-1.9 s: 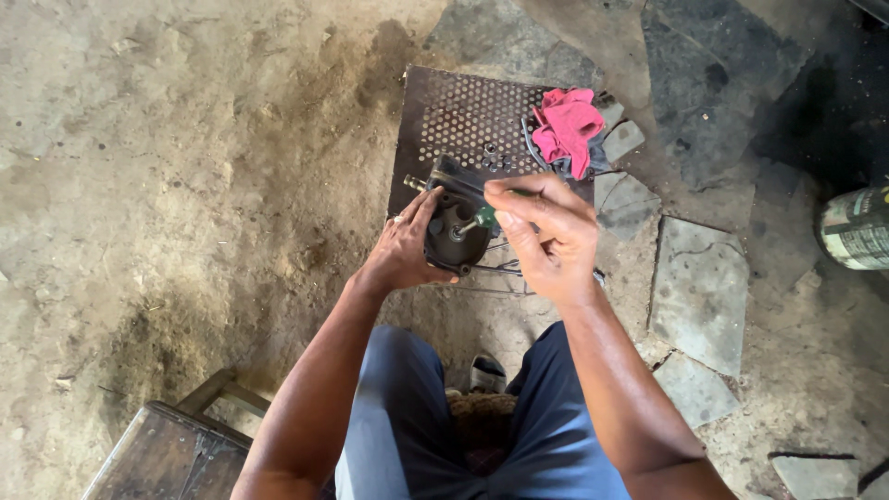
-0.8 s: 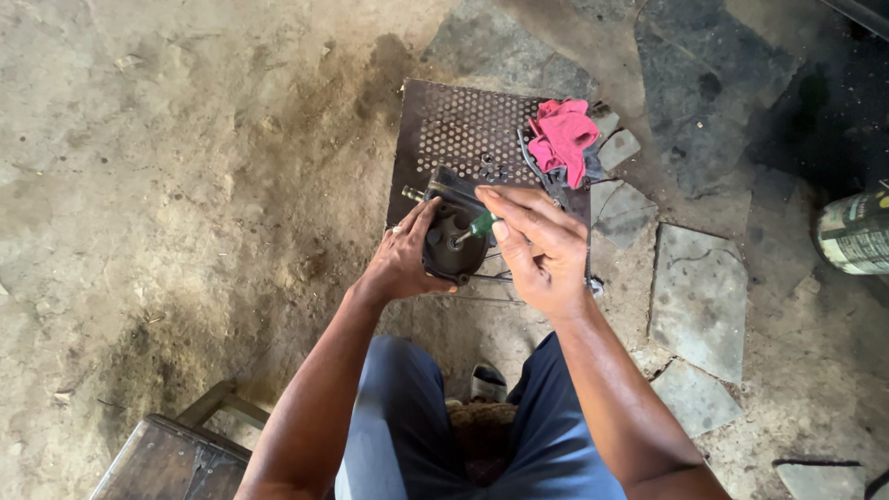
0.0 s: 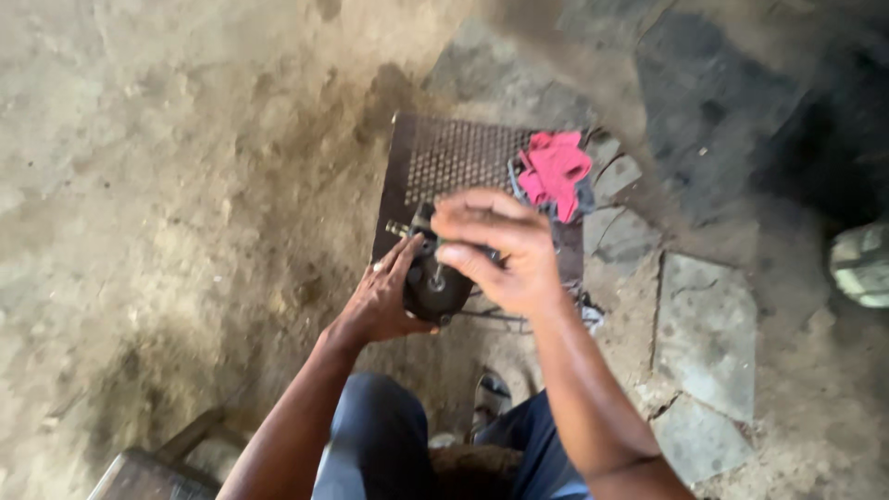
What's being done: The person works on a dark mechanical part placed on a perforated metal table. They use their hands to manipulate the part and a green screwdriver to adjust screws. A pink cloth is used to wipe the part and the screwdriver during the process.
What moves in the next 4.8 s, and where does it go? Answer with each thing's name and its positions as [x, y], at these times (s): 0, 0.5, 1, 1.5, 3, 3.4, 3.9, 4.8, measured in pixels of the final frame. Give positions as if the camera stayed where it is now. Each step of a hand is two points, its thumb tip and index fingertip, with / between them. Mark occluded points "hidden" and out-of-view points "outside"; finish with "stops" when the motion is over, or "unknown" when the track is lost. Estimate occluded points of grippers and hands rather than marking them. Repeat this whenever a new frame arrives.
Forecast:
green-handled screwdriver: [443, 261] [454, 258] [443, 267] [444, 273] [458, 262] [444, 271] [450, 270] [455, 281]
right hand: [448, 250]/[444, 228] [456, 264]/[461, 232] [446, 275]/[444, 243] [455, 278]/[446, 259] [460, 284]/[448, 266] [452, 301]/[439, 254] [445, 309]/[455, 257] [464, 298]/[448, 270]

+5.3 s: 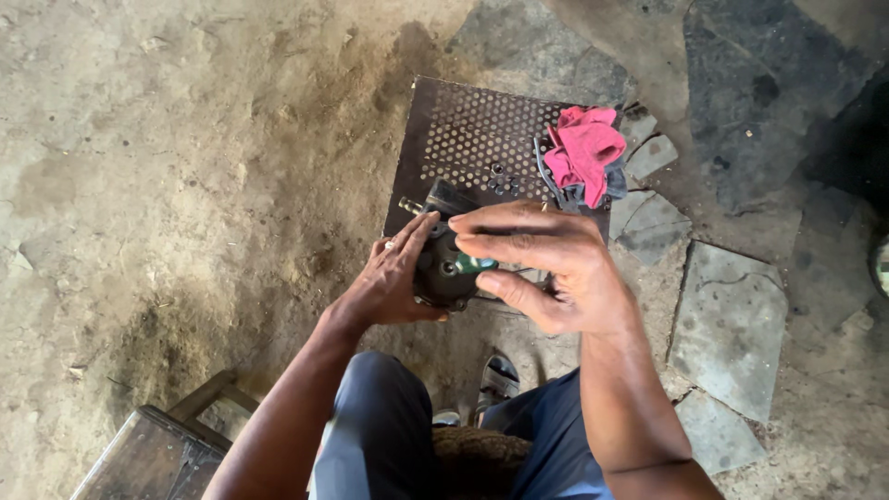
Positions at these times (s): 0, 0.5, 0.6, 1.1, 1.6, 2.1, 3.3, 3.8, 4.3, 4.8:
green-handled screwdriver: [468, 262] [463, 269] [462, 267] [457, 265] [454, 270] [447, 270] [447, 274] [449, 269] stops
right hand: [480, 285]/[472, 244] [476, 289]/[472, 247] [476, 286]/[470, 250] [466, 279]/[459, 244] [452, 282]/[453, 234] [451, 279]/[450, 240] [453, 280]/[460, 251] [454, 280]/[458, 248] [451, 275]/[463, 248] [460, 273]/[467, 243]

